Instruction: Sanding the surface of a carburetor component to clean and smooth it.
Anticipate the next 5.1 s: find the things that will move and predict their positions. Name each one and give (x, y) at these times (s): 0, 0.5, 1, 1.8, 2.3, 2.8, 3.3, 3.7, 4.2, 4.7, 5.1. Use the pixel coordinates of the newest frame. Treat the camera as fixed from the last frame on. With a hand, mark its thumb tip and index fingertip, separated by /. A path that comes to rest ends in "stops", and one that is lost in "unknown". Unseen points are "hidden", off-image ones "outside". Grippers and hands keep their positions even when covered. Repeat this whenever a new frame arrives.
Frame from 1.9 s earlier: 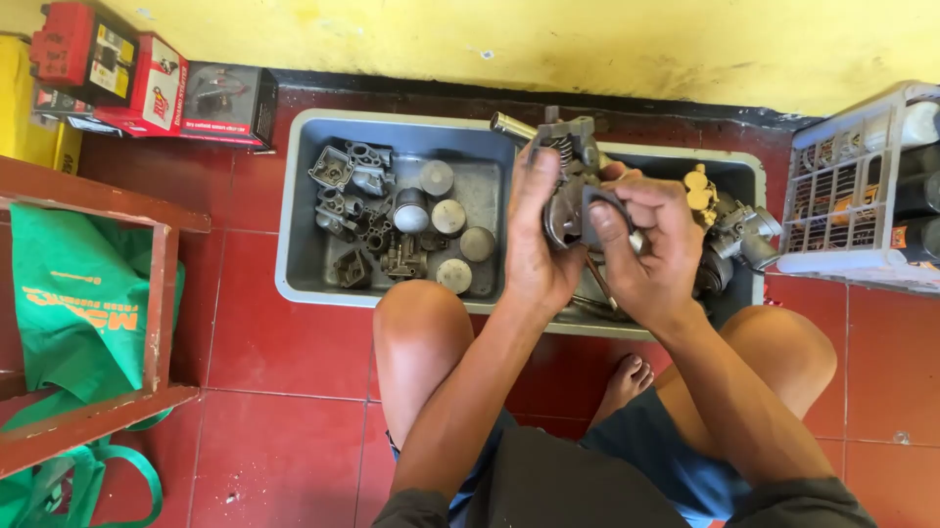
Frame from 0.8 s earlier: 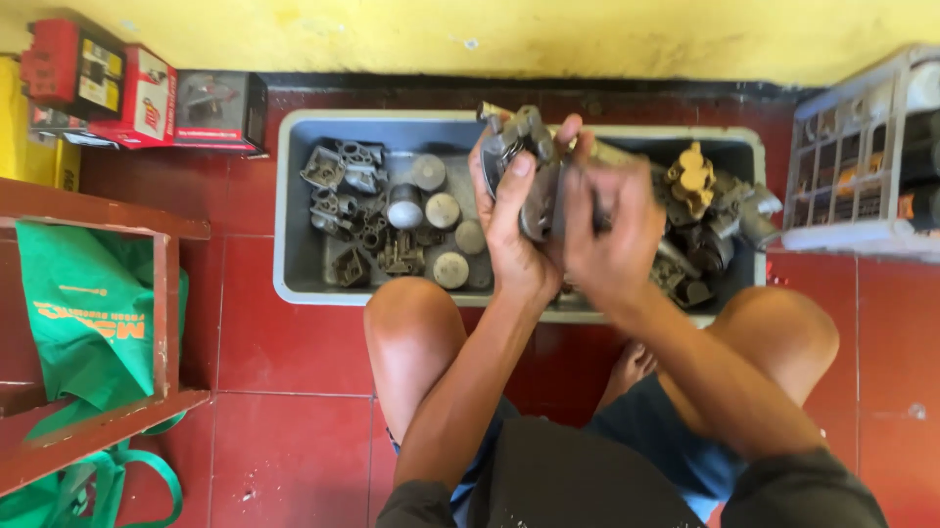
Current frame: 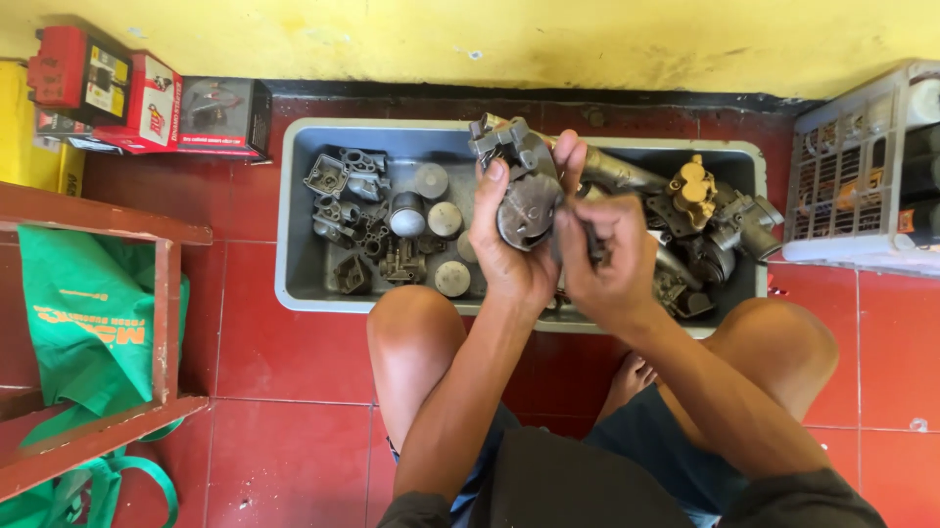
grey metal carburetor component with spring: (523, 183) (522, 180) (519, 182) (531, 183) (519, 175) (529, 182) (535, 180) (547, 175) (526, 174) (550, 188) (568, 179)
dark grey piece of sandpaper: (567, 235) (572, 238) (567, 208) (579, 196) (566, 204) (552, 237) (559, 238) (567, 230) (534, 244) (644, 152) (629, 160)
left hand: (503, 165)/(510, 143) (500, 162)/(504, 129) (486, 157)/(529, 136) (514, 165)/(527, 139) (531, 164)/(499, 132) (532, 157)/(518, 139) (540, 154)/(527, 144) (548, 146)/(538, 134) (498, 144)/(504, 149) (512, 144)/(562, 133) (563, 162)/(557, 143)
right hand: (563, 217)/(574, 210) (571, 218)/(576, 211) (576, 198)/(588, 186) (583, 188)/(587, 180) (569, 189)/(576, 187) (550, 226)/(556, 210) (550, 229)/(546, 219) (567, 209)/(564, 202) (532, 234)/(528, 226) (646, 129)/(663, 143) (631, 143)/(636, 135)

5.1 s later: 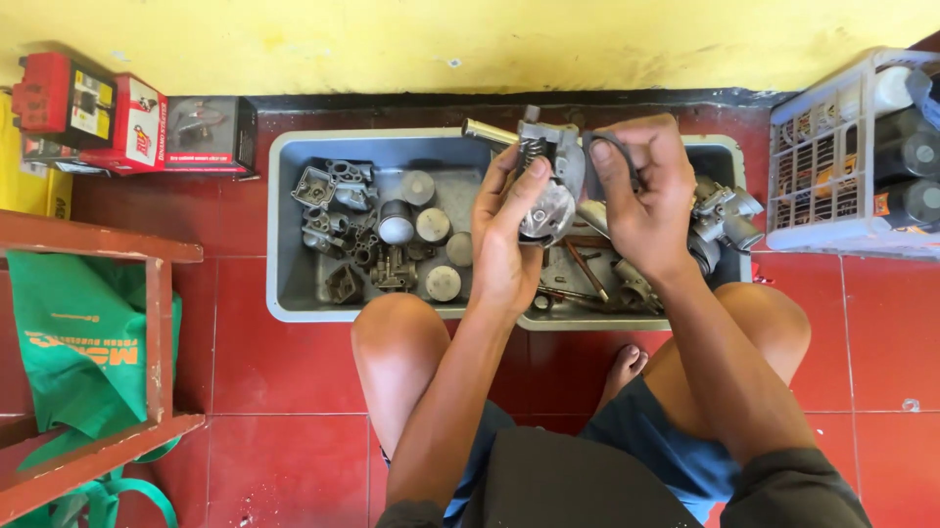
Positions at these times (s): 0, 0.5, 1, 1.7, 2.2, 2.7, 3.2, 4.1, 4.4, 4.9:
grey metal carburetor component with spring: (548, 182) (541, 180) (543, 181) (522, 170) (498, 172) (492, 175) (494, 178) (498, 171) (515, 169) (511, 168)
dark grey piece of sandpaper: (605, 161) (582, 188) (581, 185) (563, 200) (548, 193) (548, 203) (553, 182) (550, 215) (558, 221) (546, 233)
left hand: (542, 165)/(536, 148) (540, 162)/(527, 131) (513, 150)/(546, 122) (500, 151)/(495, 119) (452, 167)/(454, 144) (439, 185)/(439, 167) (446, 183)/(448, 165) (489, 157)/(459, 137) (504, 155)/(485, 136) (498, 156)/(481, 138)
right hand: (607, 145)/(611, 137) (578, 165)/(579, 162) (587, 177)/(599, 145) (568, 187)/(569, 172) (540, 184)/(546, 174) (537, 189)/(546, 182) (546, 170)/(554, 166) (540, 202)/(542, 197) (544, 203)/(546, 198) (534, 215)/(533, 212)

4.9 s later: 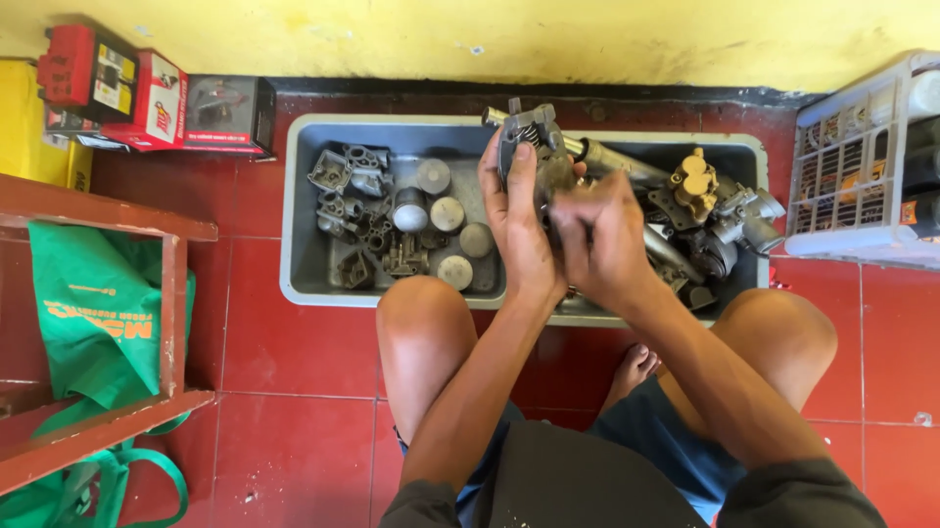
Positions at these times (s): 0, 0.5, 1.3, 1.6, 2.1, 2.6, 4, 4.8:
grey metal carburetor component with spring: (538, 161) (537, 164) (529, 160) (527, 160) (523, 163) (510, 165) (516, 168) (527, 167)
dark grey piece of sandpaper: (568, 229) (568, 200) (559, 227) (555, 227) (555, 233) (556, 220) (564, 223) (631, 194)
left hand: (526, 148)/(508, 130) (529, 154)/(509, 137) (516, 149)/(497, 130) (515, 147)/(496, 129) (502, 153)/(477, 131) (486, 151)/(470, 137) (516, 161)/(473, 134) (486, 147)/(511, 127)
right hand: (558, 210)/(556, 207) (567, 184)/(570, 180) (553, 209)/(557, 205) (549, 215)/(553, 211) (547, 227)/(550, 217) (553, 206)/(556, 196) (561, 210)/(556, 205) (640, 171)/(645, 164)

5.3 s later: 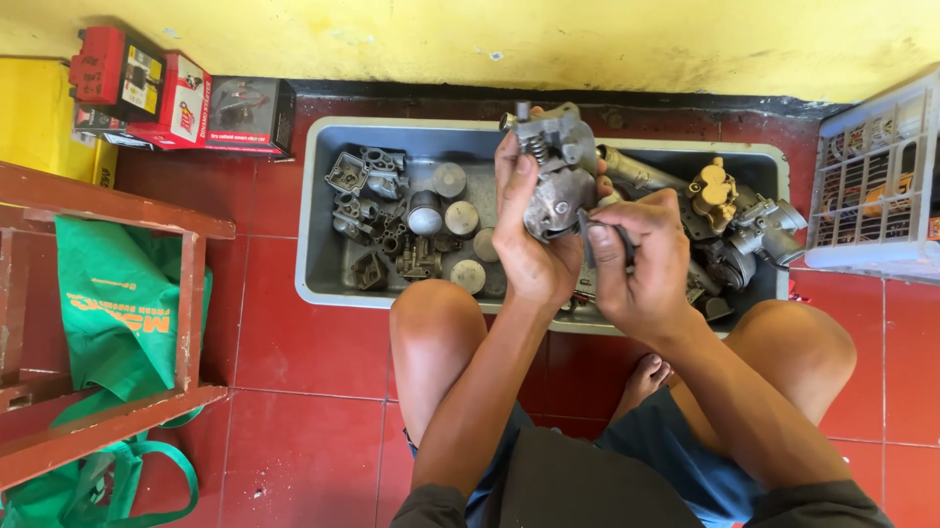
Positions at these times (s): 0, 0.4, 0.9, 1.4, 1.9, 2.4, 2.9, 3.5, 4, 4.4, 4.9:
grey metal carburetor component with spring: (558, 173) (568, 169) (570, 164) (556, 158) (555, 161) (548, 161) (565, 160) (561, 163) (572, 166) (577, 176) (564, 179)
dark grey piece of sandpaper: (599, 238) (591, 226) (590, 245) (578, 228) (591, 230) (588, 230) (599, 225) (596, 233) (587, 225) (706, 174) (603, 236)
left hand: (524, 163)/(531, 120) (555, 172)/(529, 127) (533, 145)/(537, 116) (540, 149)/(516, 123) (545, 149)/(517, 126) (536, 153)/(508, 132) (544, 158)/(519, 135) (554, 152)/(529, 130) (550, 159)/(532, 140) (554, 150)/(568, 134) (538, 157)/(543, 135)
right hand: (602, 218)/(598, 209) (593, 211)/(586, 203) (586, 229)/(583, 219) (576, 217)/(570, 212) (588, 213)/(585, 208) (576, 213)/(577, 207) (591, 208)/(590, 195) (580, 222)/(584, 208) (571, 210)/(573, 202) (719, 150)/(733, 150) (601, 217)/(606, 209)

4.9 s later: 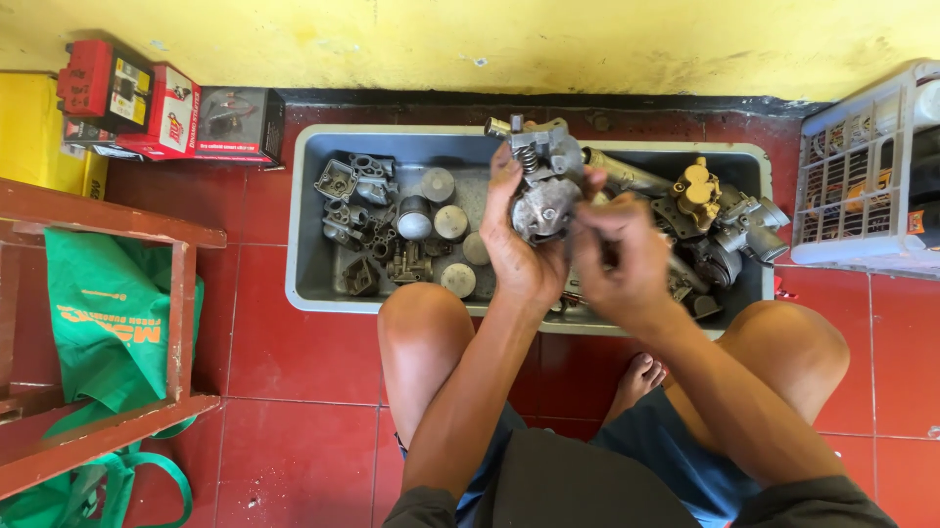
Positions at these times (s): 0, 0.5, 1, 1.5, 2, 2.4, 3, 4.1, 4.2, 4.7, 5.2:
grey metal carburetor component with spring: (545, 183) (533, 183) (534, 185) (573, 186) (554, 179) (544, 180) (581, 212) (583, 199) (579, 199) (614, 209) (591, 305)
dark grey piece of sandpaper: (585, 239) (580, 215) (622, 194) (641, 191) (617, 192) (574, 210) (666, 169) (621, 149) (613, 150) (595, 158) (620, 218)
left hand: (518, 163)/(524, 141) (512, 165)/(513, 147) (498, 167)/(498, 129) (564, 168)/(544, 122) (506, 158)/(542, 114) (510, 152)/(555, 134) (540, 183)/(592, 155) (560, 164)/(594, 161) (555, 165)/(585, 155) (601, 200)/(590, 170) (622, 230)/(607, 192)
right hand: (582, 220)/(586, 212) (582, 202)/(582, 197) (630, 186)/(636, 157) (645, 173)/(631, 165) (621, 179)/(620, 163) (572, 201)/(580, 198) (681, 136)/(683, 128) (598, 210)/(620, 158) (579, 216)/(585, 216) (602, 209)/(605, 172) (569, 282)/(577, 268)

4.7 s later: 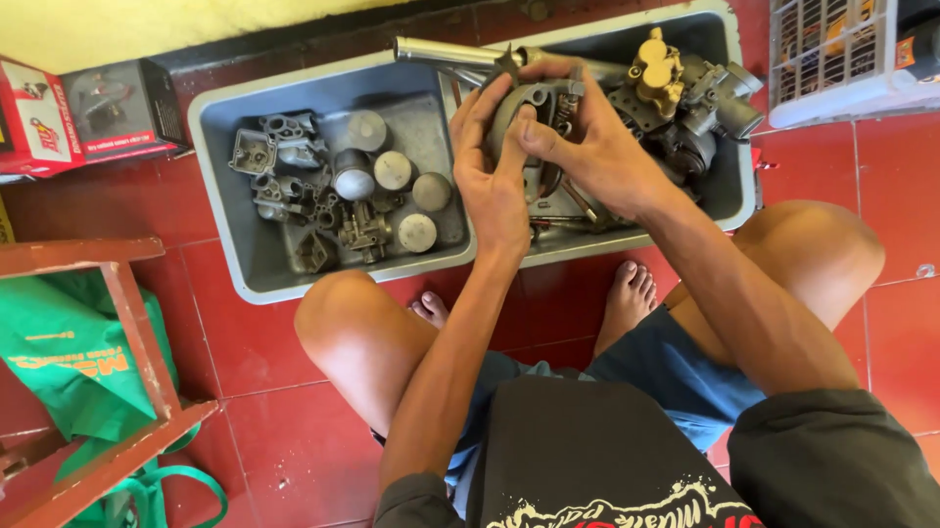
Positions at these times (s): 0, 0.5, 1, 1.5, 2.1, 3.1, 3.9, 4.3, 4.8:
grey metal carburetor component with spring: (538, 129) (558, 226) (558, 211) (559, 192) stops
dark grey piece of sandpaper: (507, 65) (559, 130) (536, 146) (550, 122) (510, 102) (479, 79) (479, 82) (475, 81) (456, 122)
paintbrush with orange-red handle: hidden hidden hidden hidden hidden (568, 64) (594, 48) (605, 50) (592, 73)
left hand: (525, 119)/(507, 82) (564, 145)/(537, 102) (528, 144)/(516, 139) (532, 118)/(515, 117) (478, 117)/(483, 80) (450, 94)/(470, 54) (462, 96)/(470, 53) (461, 103)/(469, 62) (462, 94)/(450, 85)
right hand: (524, 133)/(523, 80) (530, 206)/(537, 187) (527, 202)/(537, 166) (575, 138)/(571, 109) (585, 193)/(587, 192) (506, 42)/(514, 33) (511, 43)/(523, 30) (520, 52)/(525, 40) (510, 90)/(524, 62)

